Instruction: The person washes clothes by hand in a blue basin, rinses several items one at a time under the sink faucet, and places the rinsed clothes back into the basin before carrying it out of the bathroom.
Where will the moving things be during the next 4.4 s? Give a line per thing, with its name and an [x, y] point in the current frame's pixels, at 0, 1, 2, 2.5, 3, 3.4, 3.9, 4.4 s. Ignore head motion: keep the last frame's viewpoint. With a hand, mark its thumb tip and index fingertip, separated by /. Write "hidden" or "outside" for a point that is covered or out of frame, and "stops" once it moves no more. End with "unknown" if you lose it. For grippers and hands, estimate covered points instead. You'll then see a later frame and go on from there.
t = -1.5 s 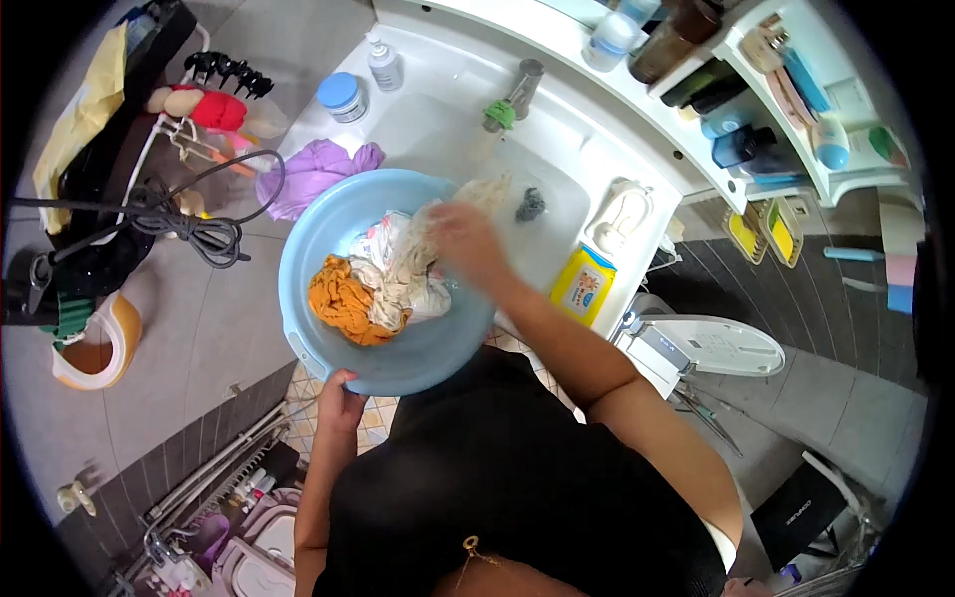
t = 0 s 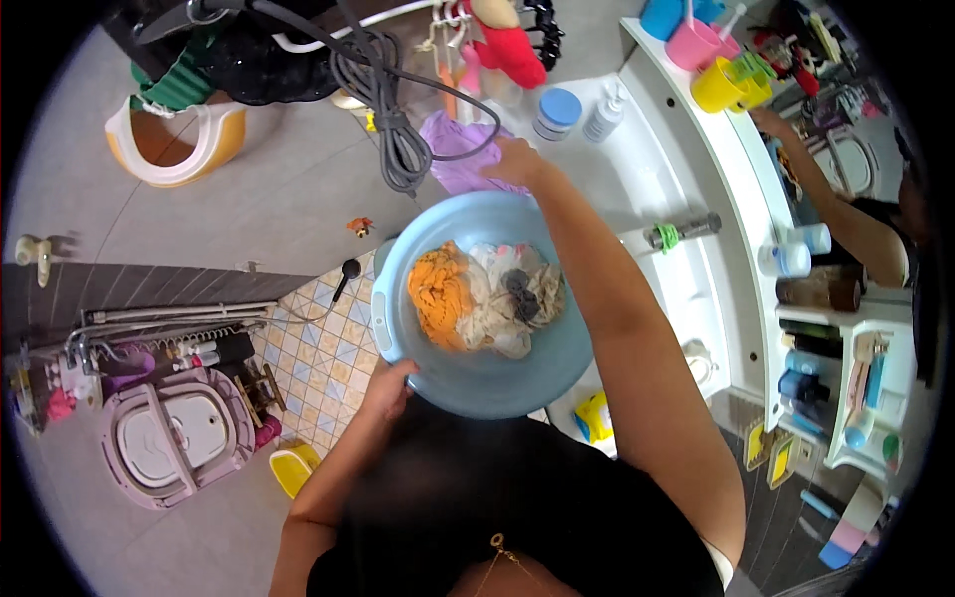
blue plastic basin: [485, 304] [501, 301] [617, 317] [679, 334] [506, 288] [500, 287] [471, 392] [395, 564]
purple garment: [463, 154] [465, 306] [582, 285] [630, 294] [528, 279] [502, 276] [480, 394] [397, 582]
beige patterned garment: [510, 306] [528, 295] hidden hidden [562, 297] [555, 300] [499, 429] [375, 573]
small dark gray cloth: [521, 294] [530, 271] hidden hidden hidden [516, 272] [497, 366] hidden
wrung orange garment: [439, 294] [420, 274] [634, 253] [714, 283] hidden hidden hidden hidden
white garment: [507, 337] [520, 338] hidden hidden hidden [523, 327] [464, 429] [367, 557]
left hand: [413, 366]/[409, 345] [416, 349]/[394, 320] [576, 342]/[573, 276] [648, 361]/[688, 291] [420, 281]/[363, 228] [396, 273]/[401, 250] [401, 330]/[423, 305] [416, 559]/[443, 565]
right hand: [483, 177]/[491, 151] [501, 294]/[527, 255] [552, 271]/[539, 251] [587, 268]/[569, 239] [502, 302]/[521, 278] [562, 333]/[593, 338] [455, 457]/[474, 447] [345, 550]/[359, 547]

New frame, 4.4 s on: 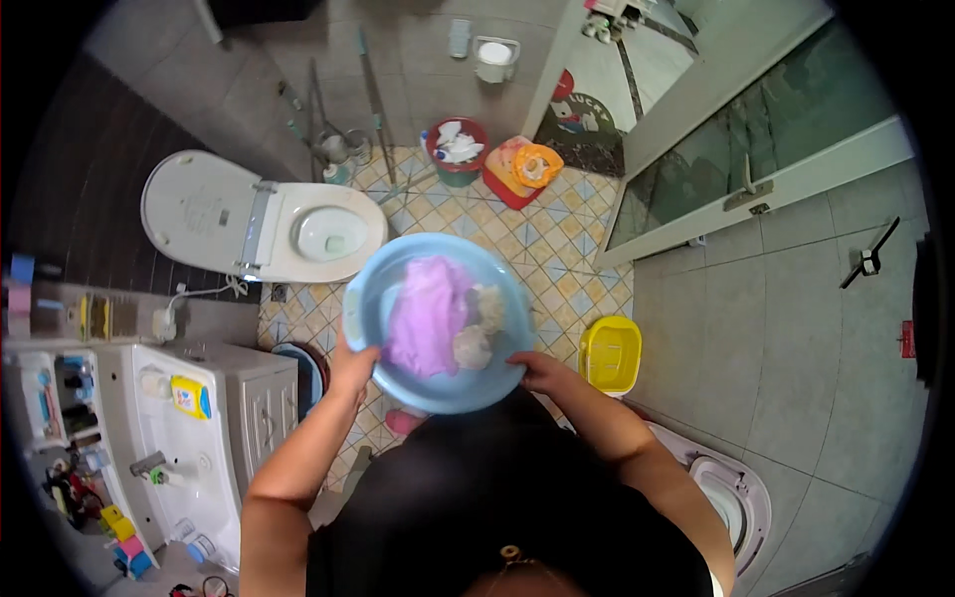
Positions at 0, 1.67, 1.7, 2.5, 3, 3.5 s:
blue plastic basin: [439, 322] [608, 178] [609, 177] [622, 133] [614, 157] [620, 159]
purple garment: [428, 315] [604, 172] [605, 171] [618, 126] [612, 151] [622, 153]
beige patterned garment: [486, 309] [626, 190] [628, 190] [634, 154] [625, 177] [626, 179]
small dark gray cloth: hidden [624, 186] [626, 185] [632, 146] [625, 168] [627, 172]
white garment: [472, 348] [608, 192] [610, 191] [614, 154] [609, 176] [611, 177]
orange printed cloth: [534, 164] [518, 176] [515, 180] [468, 257] [500, 186] [522, 139]
left hand: [374, 352]/[360, 313] [508, 180]/[480, 175] [502, 183]/[474, 176] [455, 228]/[430, 220] [461, 217]/[441, 209] [515, 143]/[507, 127]
right hand: [507, 359]/[496, 346] [621, 203]/[618, 204] [621, 201]/[618, 203] [621, 180]/[622, 181] [614, 192]/[612, 191] [618, 195]/[617, 195]

